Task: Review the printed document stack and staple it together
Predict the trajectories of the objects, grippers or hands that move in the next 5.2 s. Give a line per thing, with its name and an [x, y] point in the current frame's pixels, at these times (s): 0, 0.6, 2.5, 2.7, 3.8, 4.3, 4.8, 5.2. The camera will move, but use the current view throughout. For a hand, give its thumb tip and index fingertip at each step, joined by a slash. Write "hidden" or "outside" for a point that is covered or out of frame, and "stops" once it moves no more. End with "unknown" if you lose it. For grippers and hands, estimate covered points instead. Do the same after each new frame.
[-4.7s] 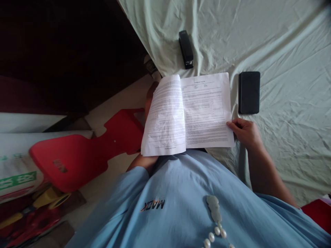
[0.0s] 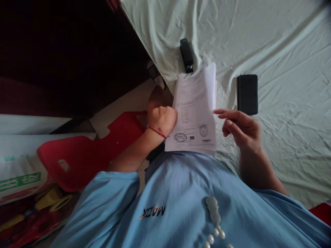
stack of printed white documents: hidden [196, 112] [219, 81] [224, 64] [201, 120] stops
right hand: [224, 122]/[217, 120] [220, 120]/[221, 122] [228, 94]/[230, 80] [229, 91]/[226, 83] [219, 116]/[213, 119] [223, 114]/[216, 118] [227, 100]/[224, 108] [228, 94]/[223, 101]

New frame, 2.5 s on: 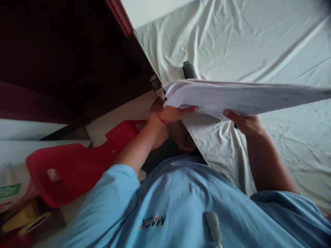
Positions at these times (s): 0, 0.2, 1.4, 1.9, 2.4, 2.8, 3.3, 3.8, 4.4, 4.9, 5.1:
stack of printed white documents: [217, 99] [222, 85] [201, 131] [201, 135] [201, 134] [202, 133] [203, 134] [201, 133] [201, 136] stops
left hand: [200, 108]/[193, 96] [197, 104]/[194, 101] [180, 96]/[182, 95] [187, 108]/[186, 108] [189, 109]/[186, 108] [188, 108]/[187, 105] [186, 104]/[187, 107] [183, 100]/[182, 106] [190, 102]/[188, 111] stops
right hand: [226, 109]/[227, 97] [227, 107]/[223, 99] [218, 128]/[212, 131] [221, 126]/[215, 130] [224, 114]/[222, 121] [225, 109]/[221, 115] [226, 111]/[220, 114] [224, 112]/[219, 114] [201, 105]/[193, 99] [198, 105]/[189, 97] [196, 105]/[186, 97]

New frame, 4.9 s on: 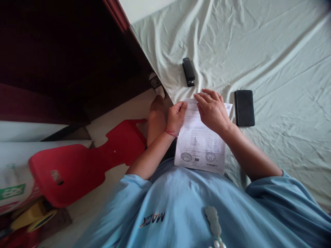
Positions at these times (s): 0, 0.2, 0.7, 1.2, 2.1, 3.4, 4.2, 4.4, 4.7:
stack of printed white documents: [201, 135] [201, 136] [202, 134] [202, 128] [203, 124] stops
right hand: [199, 104]/[189, 96] [197, 104]/[187, 95] [195, 96]/[193, 102] [194, 94]/[196, 98] [198, 90]/[197, 94] [198, 91]/[198, 95] [196, 92]/[195, 94] stops

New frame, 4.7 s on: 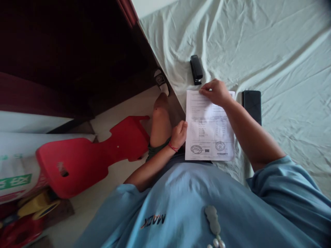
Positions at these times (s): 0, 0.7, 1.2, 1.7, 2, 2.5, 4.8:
stack of printed white documents: [210, 125] [209, 128] [211, 131] [212, 133] [211, 133] [203, 131] [214, 115]
left hand: [188, 120]/[186, 129] [182, 98]/[183, 109] [187, 100]/[186, 111] [187, 103]/[188, 111] [187, 103]/[186, 112] [179, 103]/[178, 112] [182, 93]/[183, 97]
right hand: [201, 91]/[199, 93] [196, 94]/[194, 96] [190, 98]/[186, 100] [190, 98]/[189, 103] [190, 99]/[189, 104] [214, 96]/[217, 100] [228, 82]/[226, 83]

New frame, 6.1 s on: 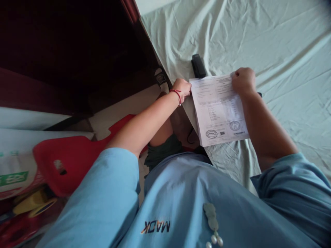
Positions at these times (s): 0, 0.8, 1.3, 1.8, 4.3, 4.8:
stack of printed white documents: [219, 110] [218, 113] [217, 114] [217, 114] [209, 129] [207, 128]
left hand: [190, 87]/[192, 88] [192, 87]/[193, 90] [192, 87]/[192, 90] [192, 88]/[192, 90] [183, 102]/[184, 110] [183, 103]/[184, 108]
right hand: [235, 78]/[231, 79] [198, 83]/[192, 72] [195, 85]/[192, 74] [190, 63]/[186, 50] unknown

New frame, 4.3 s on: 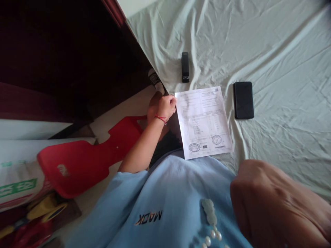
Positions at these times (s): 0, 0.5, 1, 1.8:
left hand: [174, 99]/[176, 107] [175, 99]/[176, 105] [176, 109]/[176, 115] [185, 121]/[182, 129]

